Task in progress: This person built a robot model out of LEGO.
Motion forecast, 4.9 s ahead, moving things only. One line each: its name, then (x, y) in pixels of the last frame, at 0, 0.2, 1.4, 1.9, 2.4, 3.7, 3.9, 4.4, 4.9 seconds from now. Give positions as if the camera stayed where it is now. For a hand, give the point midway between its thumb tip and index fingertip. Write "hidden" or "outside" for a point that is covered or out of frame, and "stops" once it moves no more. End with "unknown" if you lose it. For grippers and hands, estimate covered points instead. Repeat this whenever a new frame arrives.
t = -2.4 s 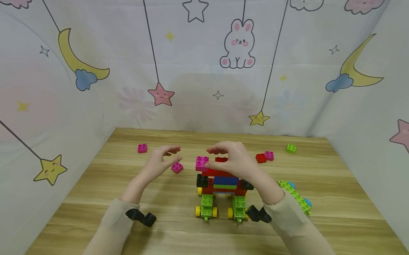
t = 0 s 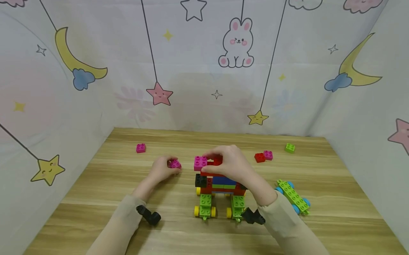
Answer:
pink 2x2 building brick: (175, 164) (175, 160) (185, 152) (190, 156) (192, 158) stops
left hand: (176, 163) (177, 159) (187, 152) (192, 156) (194, 157) stops

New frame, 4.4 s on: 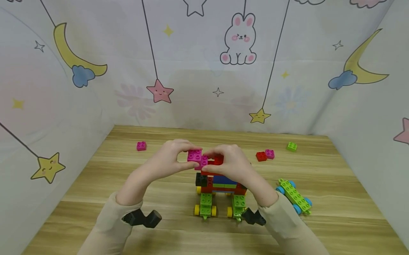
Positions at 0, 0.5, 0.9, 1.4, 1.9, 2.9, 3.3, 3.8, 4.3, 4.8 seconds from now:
left hand: (196, 157) (196, 157) (196, 157) (197, 158) (197, 158) (197, 159) (197, 159) (173, 140) (141, 133) (135, 139)

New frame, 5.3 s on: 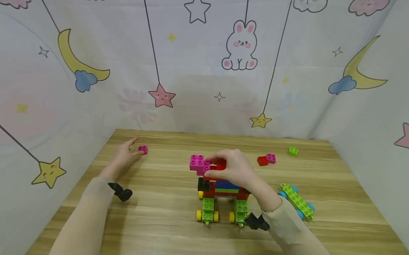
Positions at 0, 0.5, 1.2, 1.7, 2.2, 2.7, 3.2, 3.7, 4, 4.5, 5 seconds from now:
pink 2x2 building brick: (142, 150) (142, 150) (142, 149) (144, 148) (154, 140) (166, 135) (183, 138) (213, 151) (225, 154) (236, 160) (251, 160)
left hand: (140, 144) (141, 146) (142, 148) (145, 147) (154, 139) (165, 135) (183, 138) (210, 150) (222, 155) (232, 160) (236, 160)
right hand: (202, 166) (201, 166) (201, 166) (202, 167) (202, 166) (201, 166) (205, 157) (217, 149) (224, 154) (233, 160) (248, 160)

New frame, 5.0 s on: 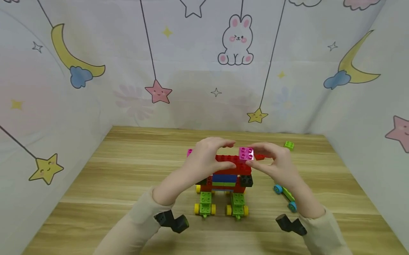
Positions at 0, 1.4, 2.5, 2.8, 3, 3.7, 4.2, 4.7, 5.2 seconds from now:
pink 2x2 building brick: (246, 154) (253, 162) stops
right hand: (244, 155) (248, 160) (243, 163) stops

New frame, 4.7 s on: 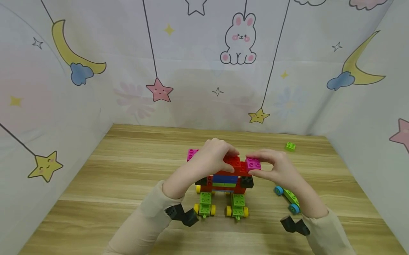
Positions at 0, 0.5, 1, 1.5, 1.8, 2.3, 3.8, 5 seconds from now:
left hand: (234, 161) (233, 161) (234, 161) (234, 162) (239, 161) (252, 158) (250, 162) (251, 162)
right hand: (244, 164) (243, 163) (243, 163) (243, 163) (252, 156) (265, 145) (269, 141) (263, 151)

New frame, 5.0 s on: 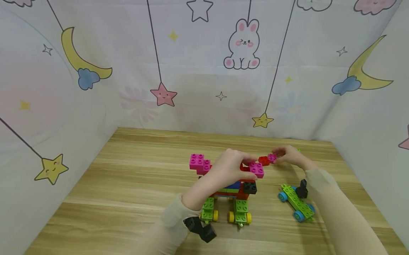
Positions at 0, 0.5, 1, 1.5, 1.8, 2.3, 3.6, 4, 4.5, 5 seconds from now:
pink 2x2 building brick: (272, 158) (272, 158) (271, 158) (277, 155) (280, 150) (275, 145) (266, 165) (264, 166) stops
right hand: (267, 156) (266, 158) (265, 158) (270, 154) (272, 149) (268, 144) (260, 163) stops

